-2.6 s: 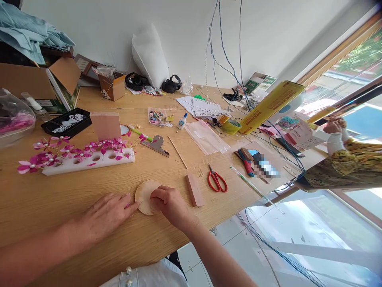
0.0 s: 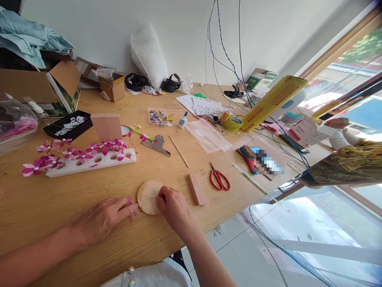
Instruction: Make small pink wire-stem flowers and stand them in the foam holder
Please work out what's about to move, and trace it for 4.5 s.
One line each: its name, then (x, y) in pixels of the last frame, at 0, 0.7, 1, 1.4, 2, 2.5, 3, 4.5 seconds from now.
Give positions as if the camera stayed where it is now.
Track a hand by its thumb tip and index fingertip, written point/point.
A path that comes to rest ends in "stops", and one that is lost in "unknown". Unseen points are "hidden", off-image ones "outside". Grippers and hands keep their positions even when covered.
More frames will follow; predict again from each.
small rectangular wooden block: (197, 188) (195, 185) (172, 205) (156, 204) (156, 203) (156, 203) (156, 203) (146, 185)
pink thread flower on wire stem: (131, 207) (135, 209) (135, 209) (133, 207) (134, 209) (134, 209) (134, 210) (132, 199)
left hand: (123, 211)/(139, 212) (125, 208)/(141, 214) (129, 212)/(141, 216) (124, 210)/(144, 215) (125, 212)/(149, 211) (128, 213)/(145, 213) (123, 212)/(148, 209) (133, 203)/(135, 208)
right hand: (162, 197)/(158, 201) (194, 193)/(194, 180) (177, 218)/(171, 197) (160, 219)/(153, 200) (159, 220)/(153, 201) (161, 221)/(153, 201) (163, 220)/(153, 204) (145, 191)/(142, 186)

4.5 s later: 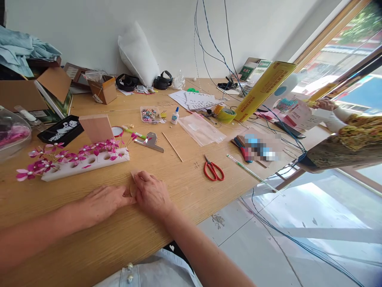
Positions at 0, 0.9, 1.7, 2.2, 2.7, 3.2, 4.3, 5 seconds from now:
small rectangular wooden block: (138, 181) (162, 195) (149, 193) (140, 180) (151, 169) (160, 191) (143, 183) (163, 178)
pink thread flower on wire stem: (126, 196) (125, 205) (125, 203) (126, 200) (125, 198) (121, 192) (125, 196) (124, 205)
left hand: (127, 199)/(130, 205) (123, 207)/(138, 202) (115, 212)/(141, 202) (118, 207)/(140, 205) (116, 207)/(144, 208) (111, 202)/(134, 196) (118, 207)/(139, 202) (115, 214)/(141, 218)
right hand: (138, 187)/(135, 183) (166, 207)/(157, 192) (152, 208)/(144, 194) (141, 188)/(137, 183) (152, 179)/(145, 169) (164, 204)/(156, 188) (144, 197)/(139, 190) (166, 189)/(158, 175)

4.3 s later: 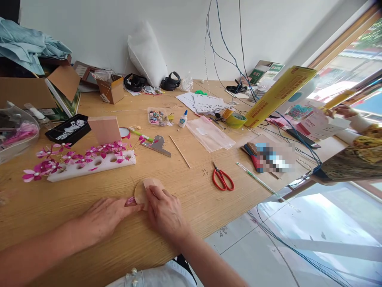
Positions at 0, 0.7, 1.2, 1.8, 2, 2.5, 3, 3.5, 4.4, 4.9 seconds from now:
small rectangular wooden block: (150, 189) (173, 188) (193, 207) (157, 197) (157, 196) (144, 181) (183, 174) (186, 180) stops
pink thread flower on wire stem: (131, 202) (131, 214) (131, 199) (133, 203) (133, 204) (132, 201) (127, 194) (119, 185) (124, 176) (128, 175)
left hand: (124, 213)/(145, 209) (122, 224)/(148, 229) (119, 206)/(140, 203) (126, 214)/(149, 209) (121, 214)/(145, 208) (125, 210)/(144, 210) unknown
right hand: (151, 205)/(145, 196) (177, 200)/(168, 184) (201, 203)/(192, 193) (161, 213)/(151, 197) (160, 214)/(151, 198) (145, 193)/(142, 188) (182, 179)/(175, 169) (158, 195)/(155, 200) (119, 180)/(124, 183) (126, 183)/(133, 186)

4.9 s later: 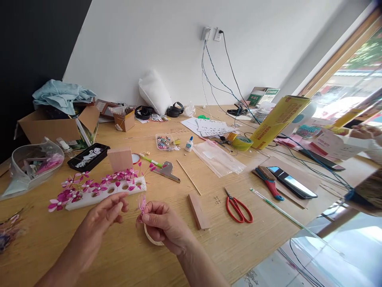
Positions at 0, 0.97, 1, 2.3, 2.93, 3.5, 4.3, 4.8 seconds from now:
pink thread flower on wire stem: (143, 206) (144, 212) (143, 212) (141, 212) (141, 216) (145, 216) (142, 217) (139, 215)
left hand: (123, 206)/(128, 196) (126, 193)/(137, 194) (127, 195)/(138, 194) (139, 213)/(143, 208) (141, 211)/(143, 207) (142, 215)/(142, 219) (141, 213)/(142, 219) (138, 213)/(138, 214)
right hand: (142, 216)/(147, 218) (146, 217)/(149, 222) (148, 217)/(150, 222) (146, 223)/(147, 228) (145, 226)/(148, 231) (148, 220)/(149, 227) (146, 221)/(143, 223) (147, 223)/(148, 230)

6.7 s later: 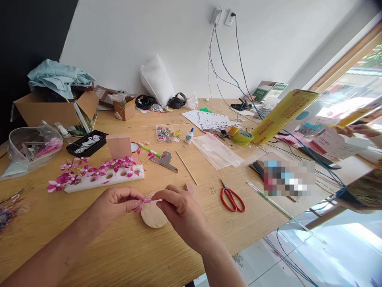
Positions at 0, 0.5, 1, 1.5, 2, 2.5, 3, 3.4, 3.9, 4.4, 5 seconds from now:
pink thread flower on wire stem: (144, 202) (138, 201) (142, 199) (142, 197) (141, 195) (141, 196) (139, 195) (140, 196) (138, 203) (138, 203) (136, 193)
left hand: (144, 202)/(148, 205) (135, 193)/(141, 185) (141, 201)/(150, 194) (138, 197)/(144, 200) (125, 197)/(138, 193) (129, 197)/(142, 188) (135, 196)/(142, 185) (135, 195)/(139, 199) (127, 200)/(140, 202) (129, 203)/(138, 205) (132, 193)/(134, 198)
right hand: (160, 202)/(149, 206) (158, 195)/(153, 202) (158, 197)/(148, 200) (160, 193)/(150, 197) (163, 187)/(158, 182) (153, 191)/(151, 199) (154, 190)/(151, 198) (154, 192)/(151, 199) (154, 183)/(149, 192) (140, 201)/(138, 206) (144, 199)/(139, 203)

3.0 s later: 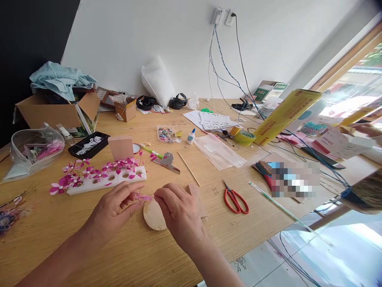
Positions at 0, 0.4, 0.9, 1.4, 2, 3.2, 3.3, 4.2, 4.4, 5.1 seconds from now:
pink thread flower on wire stem: (142, 198) (144, 199) (142, 206) (141, 206) (139, 196) (141, 212) (140, 213) (136, 199) (132, 199) (138, 199)
left hand: (138, 199)/(145, 187) (138, 198)/(142, 202) (130, 203)/(143, 205) (133, 205)/(141, 208) (135, 195)/(137, 201) (126, 216)/(145, 212) (126, 215)/(145, 211) (132, 199)/(134, 203) (128, 200)/(132, 201) (132, 201)/(137, 201)
right hand: (157, 193)/(155, 200) (157, 194)/(154, 201) (157, 185)/(152, 195) (143, 203)/(142, 209) (148, 202)/(143, 206) (146, 213)/(147, 212) (144, 214)/(146, 214) (146, 203)/(139, 207) (151, 199)/(148, 201) (136, 200)/(141, 201)

